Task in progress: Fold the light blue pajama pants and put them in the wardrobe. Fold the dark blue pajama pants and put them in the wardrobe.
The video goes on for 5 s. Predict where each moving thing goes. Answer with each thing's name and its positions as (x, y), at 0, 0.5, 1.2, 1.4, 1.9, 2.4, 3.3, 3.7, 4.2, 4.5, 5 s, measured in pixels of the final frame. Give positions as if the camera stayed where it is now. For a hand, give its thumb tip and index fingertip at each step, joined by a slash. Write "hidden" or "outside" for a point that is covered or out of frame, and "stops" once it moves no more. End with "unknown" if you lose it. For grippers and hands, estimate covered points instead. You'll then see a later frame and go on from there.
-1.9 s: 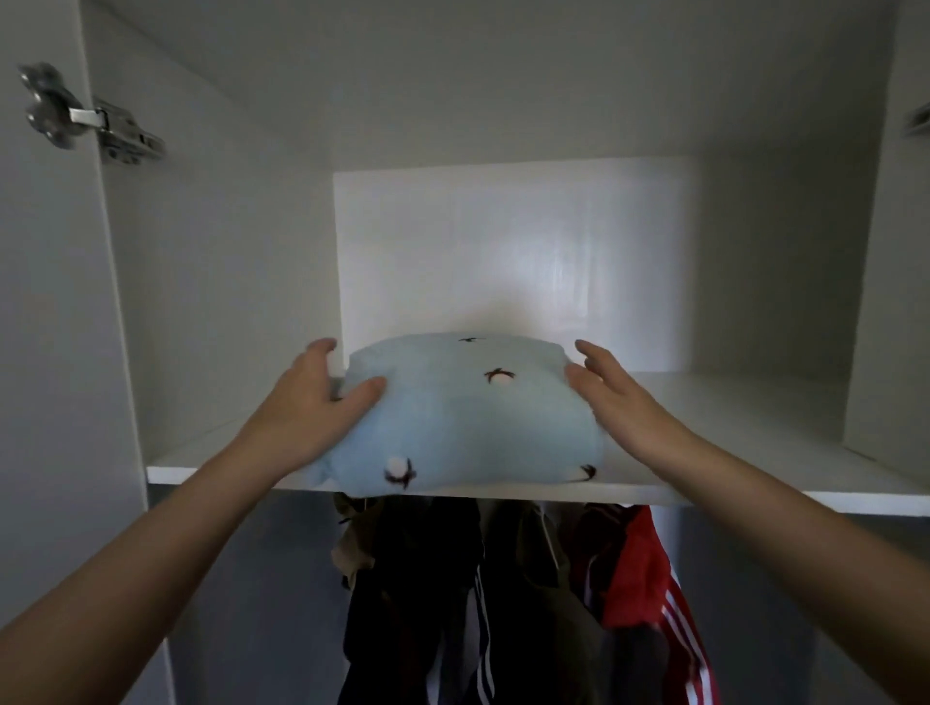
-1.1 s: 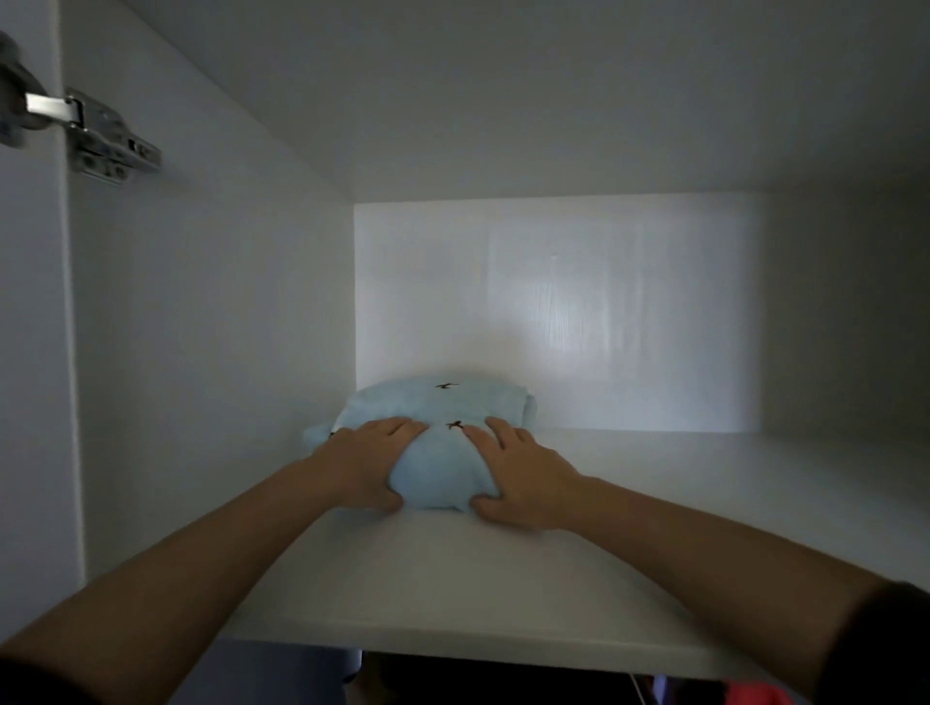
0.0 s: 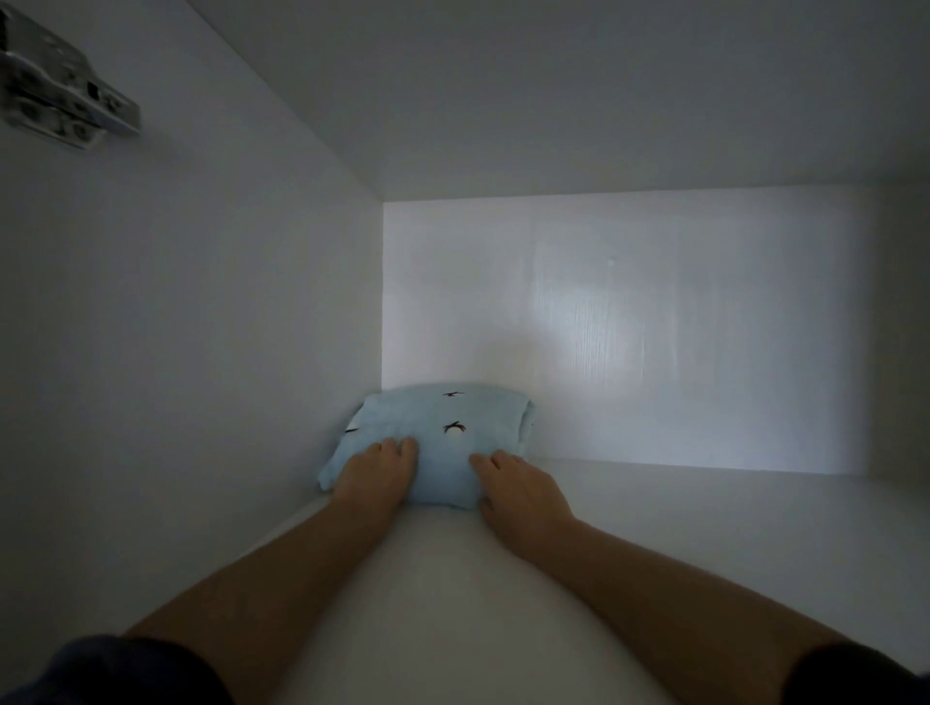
left hand: (392, 482)/(400, 438) (406, 468)/(416, 438) unknown

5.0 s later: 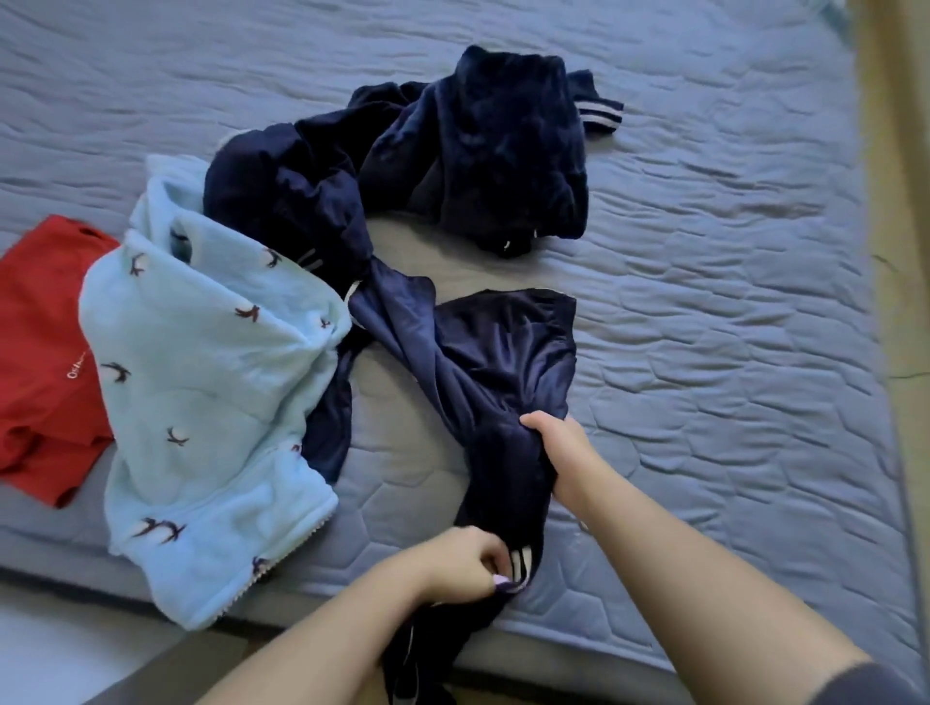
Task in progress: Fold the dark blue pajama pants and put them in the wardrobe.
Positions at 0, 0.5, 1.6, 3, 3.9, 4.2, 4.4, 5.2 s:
dark navy pants with white side stripes: (501, 436) outside hidden hidden hidden hidden hidden hidden
left hand: (491, 572)/(509, 577) (923, 87)/outside unknown

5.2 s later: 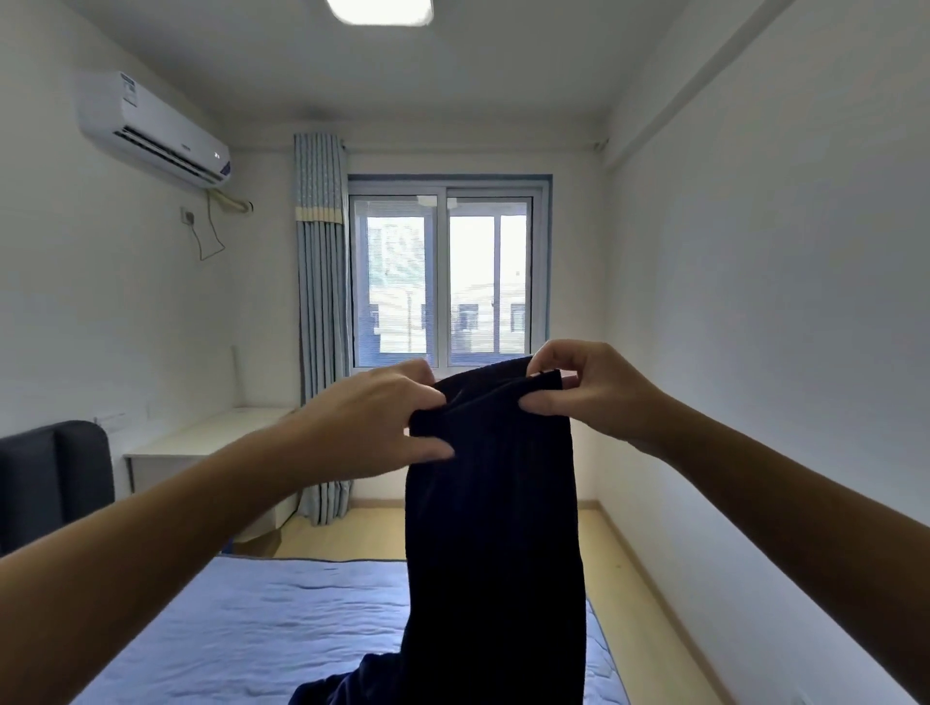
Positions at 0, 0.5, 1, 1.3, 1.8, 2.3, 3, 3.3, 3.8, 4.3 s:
dark navy pants with white side stripes: (494, 545) (499, 541) (483, 552) (472, 547) (477, 535) (493, 494) (495, 499) (495, 496) (517, 490) (514, 522)
left hand: (463, 456)/(442, 439) (455, 416)/(462, 405) (455, 430)/(468, 415) (439, 425)/(454, 411) (438, 443)/(437, 435) (454, 371)/(460, 357) (471, 405)/(484, 351) (460, 387)/(469, 362) (455, 406)/(453, 362) (477, 397)/(474, 392)
right hand: (521, 399)/(527, 387) (545, 446)/(530, 407) (543, 479)/(522, 452) (534, 477)/(526, 459) (528, 444)/(535, 445) (529, 378)/(519, 339) (541, 401)/(526, 383) (538, 391)/(522, 373) (555, 379)/(538, 362) (549, 413)/(550, 405)

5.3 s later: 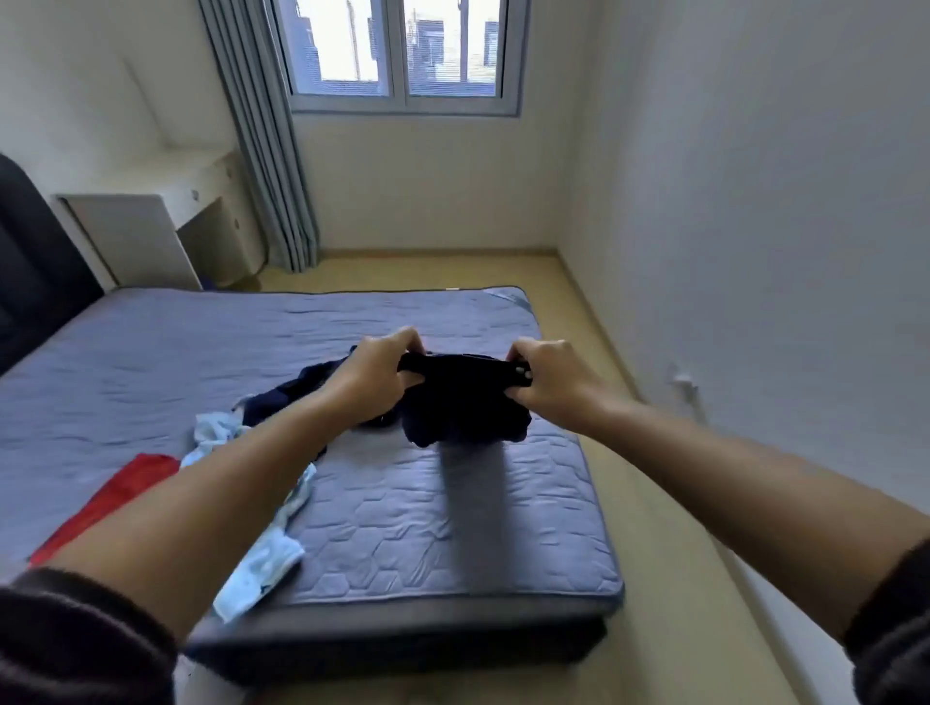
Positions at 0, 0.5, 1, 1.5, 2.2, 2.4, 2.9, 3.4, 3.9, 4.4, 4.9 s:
dark navy pants with white side stripes: (465, 400) (471, 556) (467, 501) (468, 523) (473, 522) (474, 509) (500, 439) (479, 482) (457, 484) (458, 497) (454, 501)
left hand: (416, 375)/(417, 359) (434, 530)/(435, 520) (454, 456)/(457, 457) (449, 472)/(445, 472) (462, 471)/(461, 467) (464, 468)/(464, 458) (473, 444)/(466, 436) (455, 421)/(449, 405) (430, 494)/(429, 482) (423, 579)/(420, 580) (416, 581)/(415, 583)
right hand: (511, 389)/(510, 370) (510, 544)/(514, 529) (494, 461)/(492, 457) (480, 479)/(480, 475) (491, 484)/(490, 475) (498, 479)/(497, 464) (525, 459)/(534, 438) (497, 428)/(502, 417) (481, 499)/(490, 483) (495, 567)/(501, 564) (494, 587)/(497, 586)

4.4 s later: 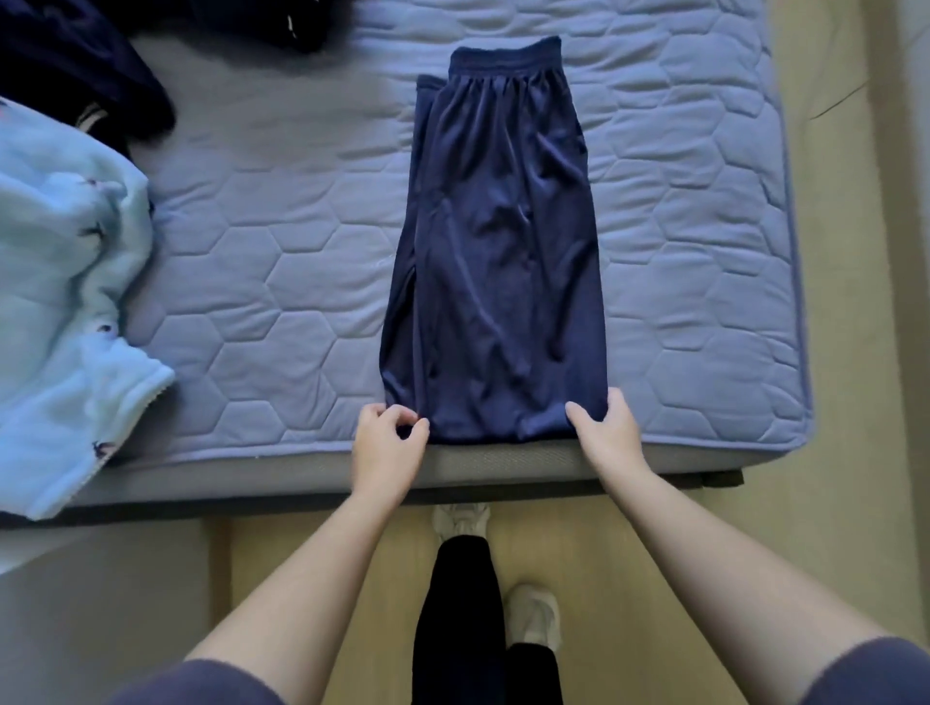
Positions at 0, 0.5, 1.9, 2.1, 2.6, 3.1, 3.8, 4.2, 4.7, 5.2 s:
dark navy pants with white side stripes: (497, 254) (490, 267) (498, 282) (502, 293) (509, 379) (509, 259) (500, 236) (496, 241) (512, 321) outside
left hand: (425, 421)/(420, 421) (411, 434)/(409, 443) (410, 437)/(398, 421) (417, 454)/(406, 447) (420, 549)/(409, 571) (379, 215)/(376, 214) (503, 238)/(498, 192) (430, 235)/(392, 237) (463, 327)/(460, 342) unknown
right hand: (572, 403)/(583, 395) (568, 445)/(573, 440) (581, 438)/(580, 439) (587, 455)/(580, 460) (611, 541)/(629, 564) (659, 200)/(685, 202) (577, 209)/(589, 211) (558, 229)/(557, 244) (582, 317)/(573, 327) outside

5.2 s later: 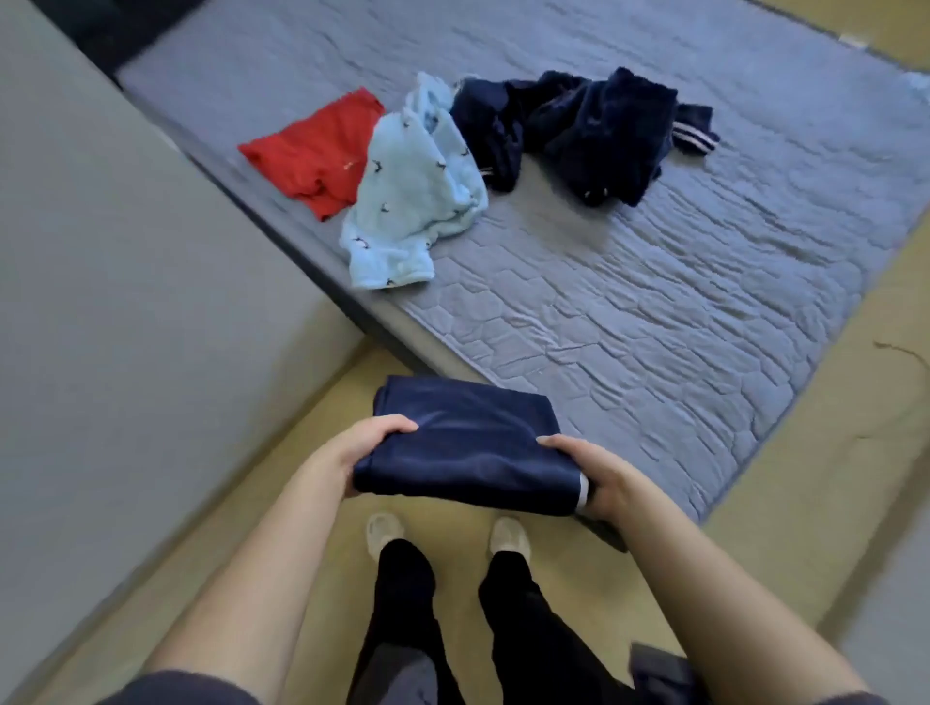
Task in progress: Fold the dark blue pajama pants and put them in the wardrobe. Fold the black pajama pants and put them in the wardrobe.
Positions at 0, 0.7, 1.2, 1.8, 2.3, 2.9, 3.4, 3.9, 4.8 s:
dark navy pants with white side stripes: (468, 443) outside hidden hidden hidden hidden hidden hidden hidden
left hand: (421, 428)/(422, 441) outside unknown
right hand: (533, 442)/(529, 455) outside unknown

